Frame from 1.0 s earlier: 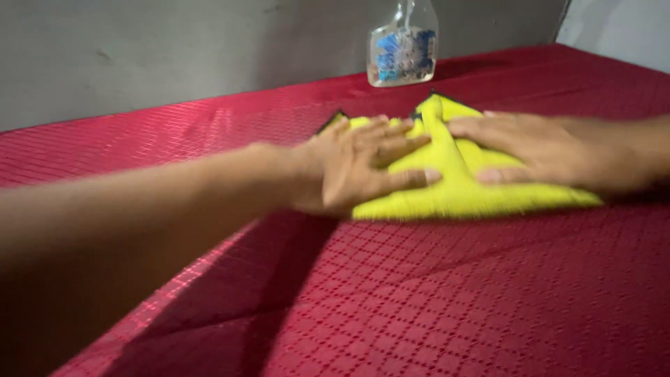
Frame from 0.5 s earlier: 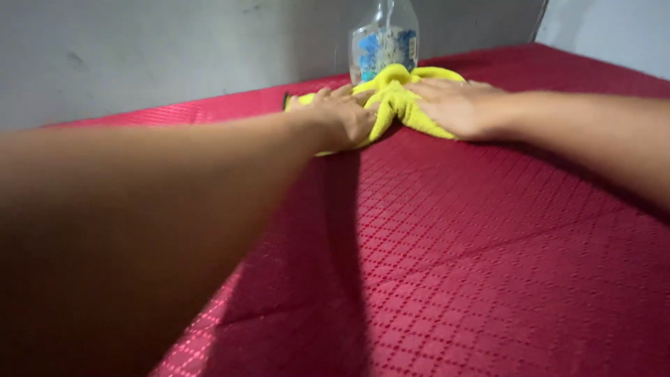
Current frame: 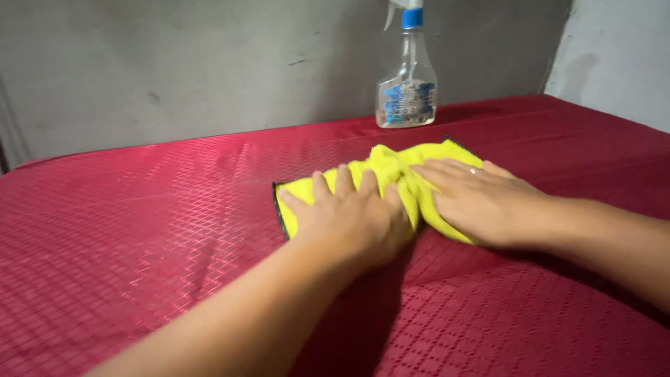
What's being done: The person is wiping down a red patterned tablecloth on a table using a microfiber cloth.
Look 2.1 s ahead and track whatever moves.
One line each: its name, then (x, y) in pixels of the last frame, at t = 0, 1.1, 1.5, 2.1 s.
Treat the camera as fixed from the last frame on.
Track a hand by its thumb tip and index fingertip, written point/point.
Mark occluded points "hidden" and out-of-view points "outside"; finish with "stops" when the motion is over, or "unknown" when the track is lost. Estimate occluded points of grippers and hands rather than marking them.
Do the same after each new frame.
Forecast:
yellow microfiber cloth: (396, 192) (339, 127) (341, 162) (422, 220)
left hand: (395, 196)/(364, 173) (336, 138)/(329, 131) (342, 166)/(310, 153) (425, 237)/(395, 176)
right hand: (443, 193)/(427, 166) (360, 127)/(342, 116) (373, 160)/(361, 144) (478, 231)/(440, 181)

